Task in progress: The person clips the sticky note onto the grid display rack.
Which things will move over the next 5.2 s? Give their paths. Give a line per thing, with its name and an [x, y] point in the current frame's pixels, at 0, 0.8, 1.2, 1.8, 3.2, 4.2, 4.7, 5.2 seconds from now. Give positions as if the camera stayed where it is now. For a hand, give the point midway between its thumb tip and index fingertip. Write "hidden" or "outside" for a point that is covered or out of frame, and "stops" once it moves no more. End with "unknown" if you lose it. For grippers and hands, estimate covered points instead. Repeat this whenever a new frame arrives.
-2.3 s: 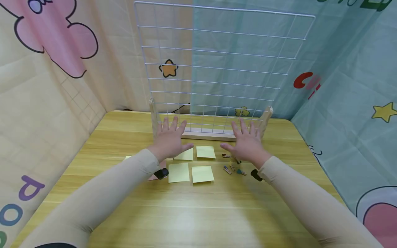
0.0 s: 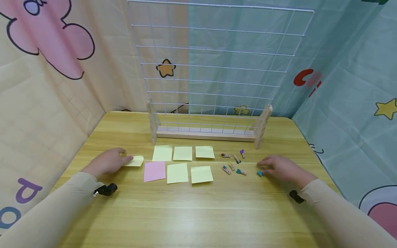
yellow sticky note: [134, 161] [133, 162] [132, 160] [133, 156] [151, 140] [164, 125] [169, 120] [171, 114]
teal heart clothespin: [260, 173] [260, 173] [259, 174] [259, 173] [258, 158] [239, 146] [229, 137] [221, 129]
left hand: [125, 156] [124, 154] [125, 151] [126, 147] [142, 132] [156, 118] [161, 113] [163, 107]
right hand: [259, 170] [258, 175] [258, 175] [257, 175] [255, 160] [239, 146] [230, 137] [223, 130]

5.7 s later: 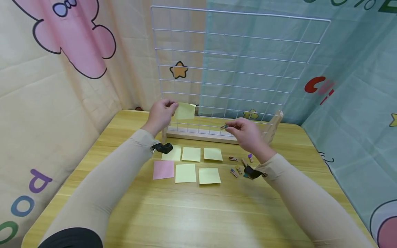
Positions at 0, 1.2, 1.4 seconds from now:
yellow sticky note: [185, 111] [189, 98] [189, 96]
teal heart clothespin: [224, 127] [205, 105] [203, 100]
left hand: [176, 104] [179, 90] [180, 88]
right hand: [225, 127] [206, 104] [203, 99]

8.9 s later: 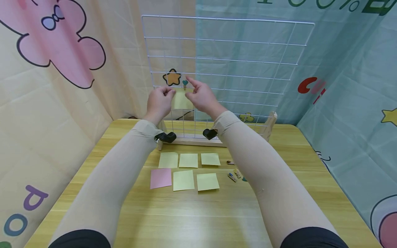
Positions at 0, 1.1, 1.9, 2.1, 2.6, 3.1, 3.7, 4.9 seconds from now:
left hand: [174, 90] [171, 91] [167, 110] [169, 118] [173, 129] [173, 134] [172, 140] [171, 151]
right hand: [184, 84] [211, 110] [239, 130] [244, 134] [247, 140] [247, 143] [248, 147] [247, 154]

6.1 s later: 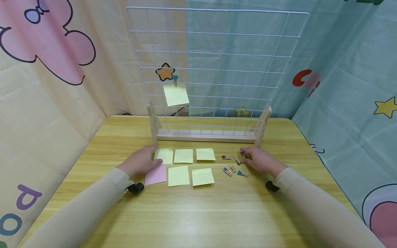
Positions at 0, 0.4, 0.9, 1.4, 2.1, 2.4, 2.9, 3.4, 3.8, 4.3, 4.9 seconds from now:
yellow sticky note: [164, 156] [164, 156] [164, 156] [164, 156] [164, 157] [165, 155] [165, 151] [164, 146] [168, 144] [177, 140] [185, 135]
purple heart clothespin: [243, 154] [244, 155] [245, 155] [246, 155] hidden hidden hidden hidden [241, 147] [239, 143] [237, 142]
left hand: [158, 153] [158, 153] [158, 154] [159, 154] [157, 153] [156, 150] [154, 147] [152, 140] [157, 136] [168, 133] [175, 128]
right hand: [241, 155] [241, 156] [242, 157] [242, 158] [243, 159] [244, 160] [245, 160] [242, 156] [240, 149] [237, 145] [234, 144]

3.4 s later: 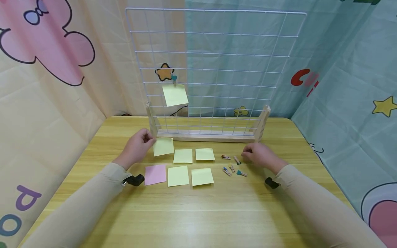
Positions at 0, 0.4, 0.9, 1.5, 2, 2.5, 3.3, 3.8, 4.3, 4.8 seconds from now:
yellow sticky note: [164, 146] [167, 144] [176, 140] [184, 135] [188, 123] [192, 108] [195, 98] stops
purple heart clothespin: hidden [241, 147] [238, 143] [236, 142] [234, 134] [233, 123] [230, 111] [223, 106] [214, 95] [205, 86]
left hand: [151, 141] [157, 136] [167, 133] [175, 128] [179, 116] [182, 101] [185, 92] stops
right hand: [242, 156] [239, 149] [236, 145] [233, 144] [234, 134] [230, 123] [228, 109] [223, 105] [214, 94] [204, 85]

